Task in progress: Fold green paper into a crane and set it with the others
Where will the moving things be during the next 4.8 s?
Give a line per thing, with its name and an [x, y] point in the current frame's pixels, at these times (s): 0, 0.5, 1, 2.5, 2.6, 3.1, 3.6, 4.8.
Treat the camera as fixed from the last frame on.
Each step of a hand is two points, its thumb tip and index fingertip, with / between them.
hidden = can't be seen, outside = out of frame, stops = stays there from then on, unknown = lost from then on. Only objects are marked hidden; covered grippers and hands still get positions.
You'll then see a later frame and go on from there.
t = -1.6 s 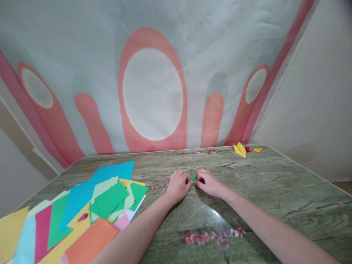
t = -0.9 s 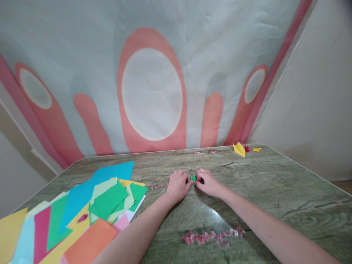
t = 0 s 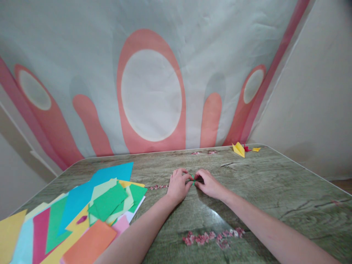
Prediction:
left hand: [192, 183]/[193, 180] [190, 185]/[194, 183] [189, 187]/[193, 183] [188, 188]/[190, 186] stops
right hand: [196, 183]/[195, 180] [200, 181]/[192, 183] [196, 184]/[192, 187] [196, 186]/[193, 185] [196, 185]/[193, 184] [196, 184]/[194, 185] [198, 184]/[194, 183] [196, 178]/[191, 175]

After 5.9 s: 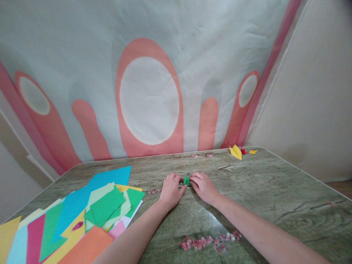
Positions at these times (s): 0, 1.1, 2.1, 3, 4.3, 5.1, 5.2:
green paper crane: [186, 180] [188, 185] [188, 185] [188, 186] [188, 190] [187, 188] [186, 187]
left hand: [185, 186]/[183, 181] [185, 188]/[188, 185] [187, 189]/[185, 188] [191, 195]/[188, 180] [190, 186]/[187, 192] [188, 184]/[183, 192] [188, 184]/[183, 191]
right hand: [191, 183]/[188, 182] [191, 186]/[190, 186] [191, 187]/[191, 188] [191, 187]/[191, 188] [190, 184]/[191, 185] stops

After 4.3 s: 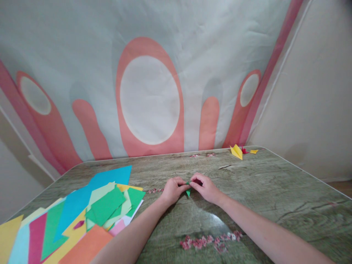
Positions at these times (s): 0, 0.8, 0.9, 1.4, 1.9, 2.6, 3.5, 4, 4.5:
green paper crane: [188, 190] [187, 187] [187, 187] [187, 185] [188, 184] [188, 186] [190, 183] stops
left hand: [190, 186]/[188, 192] [189, 184]/[184, 191] [188, 183]/[184, 191] [188, 183]/[184, 189] [188, 184]/[186, 188] [188, 185]/[186, 189] [187, 182]/[188, 185] stops
right hand: [191, 183]/[192, 185] [191, 182]/[192, 184] [191, 183]/[192, 184] [189, 184]/[191, 188] [192, 184]/[193, 188] [191, 185]/[194, 188] [192, 181]/[196, 186] [193, 179]/[192, 181] [196, 179]/[195, 178]

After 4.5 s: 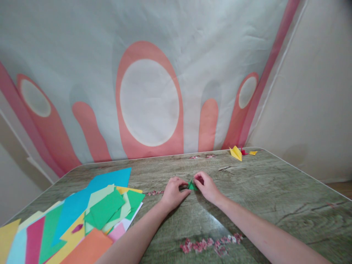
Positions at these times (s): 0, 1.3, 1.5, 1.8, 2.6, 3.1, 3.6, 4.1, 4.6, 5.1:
green paper crane: [191, 186] [192, 177] [191, 179] [191, 181] [191, 178] [190, 182] [190, 184] [190, 187] stops
left hand: [190, 192]/[189, 186] [189, 180]/[191, 179] [191, 182]/[192, 181] [190, 181]/[189, 185] [188, 182]/[189, 186] [187, 180]/[187, 183] [186, 181]/[187, 178] [186, 190]/[188, 180] stops
right hand: [196, 180]/[195, 180] [192, 182]/[192, 186] [190, 184]/[191, 187] [190, 186]/[192, 191] [191, 184]/[192, 188] [190, 187]/[193, 191] [195, 187]/[196, 188] [192, 189]/[194, 190] stops

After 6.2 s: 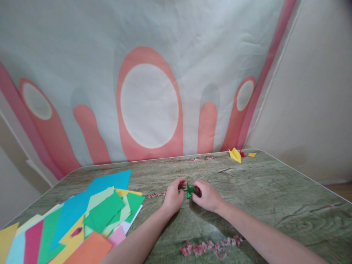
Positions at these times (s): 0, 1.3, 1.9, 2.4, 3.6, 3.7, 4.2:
green paper crane: [190, 190] [247, 160] [246, 158] [246, 157] hidden hidden [245, 158]
right hand: [194, 194]/[196, 193] [250, 162]/[250, 163] [248, 160]/[250, 162] [246, 159]/[249, 162] [232, 162]/[229, 157] [231, 162]/[229, 157] [254, 159]/[252, 157]

